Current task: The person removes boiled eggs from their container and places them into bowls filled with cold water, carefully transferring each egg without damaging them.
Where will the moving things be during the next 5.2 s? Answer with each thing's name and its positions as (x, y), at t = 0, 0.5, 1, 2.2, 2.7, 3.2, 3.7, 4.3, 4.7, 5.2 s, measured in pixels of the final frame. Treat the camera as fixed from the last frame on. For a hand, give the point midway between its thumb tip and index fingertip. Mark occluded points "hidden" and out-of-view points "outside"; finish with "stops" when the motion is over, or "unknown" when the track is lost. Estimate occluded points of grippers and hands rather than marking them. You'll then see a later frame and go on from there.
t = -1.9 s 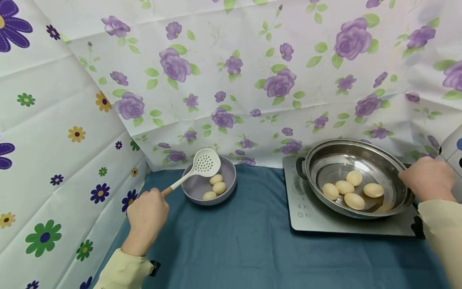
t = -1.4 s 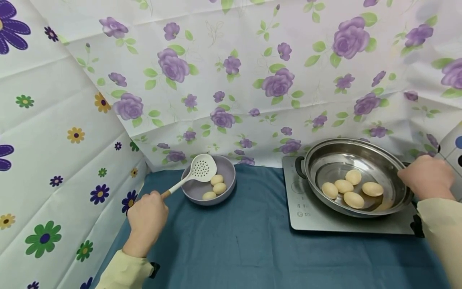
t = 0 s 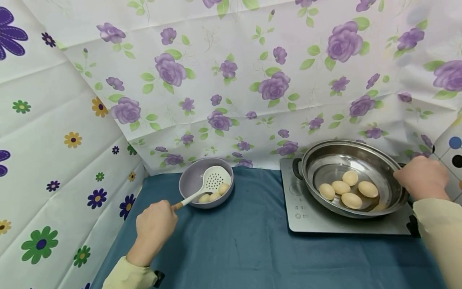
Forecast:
white slotted spoon with wooden handle: (204, 189) (204, 192) (205, 189) (205, 181) (231, 170) (260, 160) (280, 154) (300, 154) (308, 159) (310, 162)
beige egg: (224, 189) (224, 185) (221, 183) (226, 171) (251, 161) (283, 153) (303, 148) (313, 152) (327, 157) (328, 161)
beige egg: (204, 198) (197, 195) (195, 190) stops
left hand: (172, 210) (173, 210) (170, 210) (170, 204) (192, 193) (221, 180) (239, 173) (258, 174) (267, 176) (273, 178)

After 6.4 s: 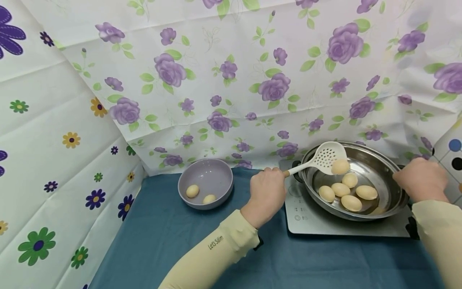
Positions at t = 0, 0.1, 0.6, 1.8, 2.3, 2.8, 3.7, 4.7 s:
white slotted spoon with wooden handle: (312, 163) (312, 162) (313, 160) (312, 162) (293, 160) (258, 162) (205, 173) (195, 196)
beige egg: (340, 167) (344, 172) (340, 180) stops
left hand: (275, 179) (275, 178) (276, 178) (269, 180) (250, 180) (218, 185) (168, 198) (153, 214)

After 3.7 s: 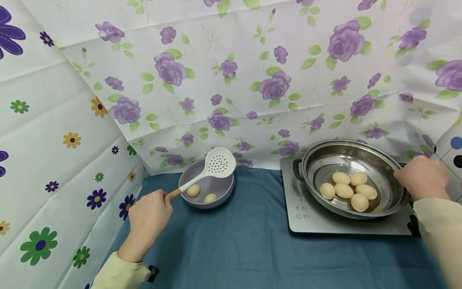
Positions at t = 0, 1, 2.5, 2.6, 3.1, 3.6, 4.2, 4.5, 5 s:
white slotted spoon with wooden handle: (206, 173) (196, 195) (196, 190) (196, 189) (197, 187) (209, 179) (257, 165) (281, 164) (300, 163)
beige egg: (210, 198) (215, 196) (217, 183) (218, 181) (218, 179) (230, 171) (280, 161) (304, 161) (322, 162)
left hand: (169, 197) (155, 213) (159, 209) (159, 209) (160, 208) (172, 199) (216, 186) (237, 181) (257, 178)

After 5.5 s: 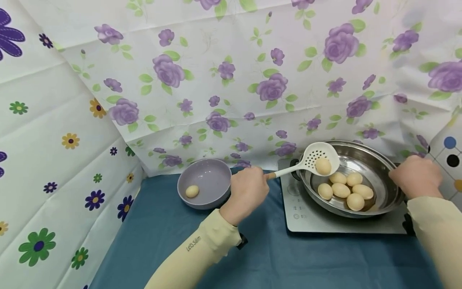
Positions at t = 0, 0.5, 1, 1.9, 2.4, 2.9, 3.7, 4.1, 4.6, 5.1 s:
white slotted spoon with wooden handle: (301, 165) (301, 163) (303, 164) (304, 162) (303, 160) (300, 160) (297, 157) (268, 159) (230, 169) (204, 176)
beige egg: (323, 166) (325, 166) (326, 168) (330, 184) stops
left hand: (261, 180) (263, 180) (266, 181) (269, 178) (264, 179) (259, 179) (252, 179) (226, 184) (193, 193) (169, 200)

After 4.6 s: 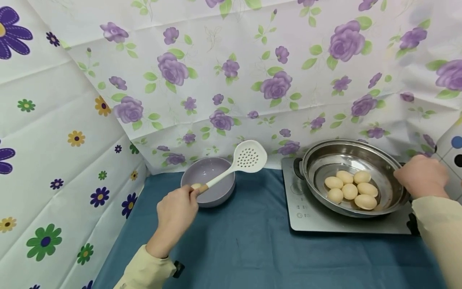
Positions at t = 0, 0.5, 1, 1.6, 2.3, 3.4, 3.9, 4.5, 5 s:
white slotted spoon with wooden handle: (234, 167) (208, 174) (188, 177) (188, 182) (195, 191) (204, 192) (204, 190) (202, 189) (200, 183)
beige egg: (196, 187) (196, 187) (196, 187) (200, 196) (215, 195) (228, 183) (228, 178) (224, 176) (219, 169)
left hand: (196, 191) (173, 198) (153, 202) (150, 206) (157, 213) (168, 213) (169, 212) (166, 210) (164, 206)

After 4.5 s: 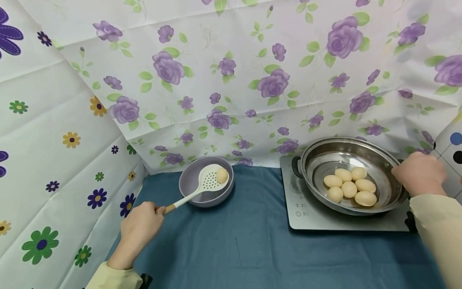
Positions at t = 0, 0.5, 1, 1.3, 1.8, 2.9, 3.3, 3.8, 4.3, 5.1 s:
white slotted spoon with wooden handle: (200, 189) (198, 183) (227, 171) (257, 163) (290, 158) (311, 159) (312, 160) (313, 159) (313, 157) (317, 160)
beige egg: (222, 176) (217, 168) (239, 166) (274, 158) (307, 156) (328, 161) (331, 163) (346, 176) (347, 185) (347, 185)
left hand: (164, 211) (161, 206) (188, 191) (215, 181) (246, 175) (273, 174) (275, 174) (275, 173) (274, 173) (272, 176)

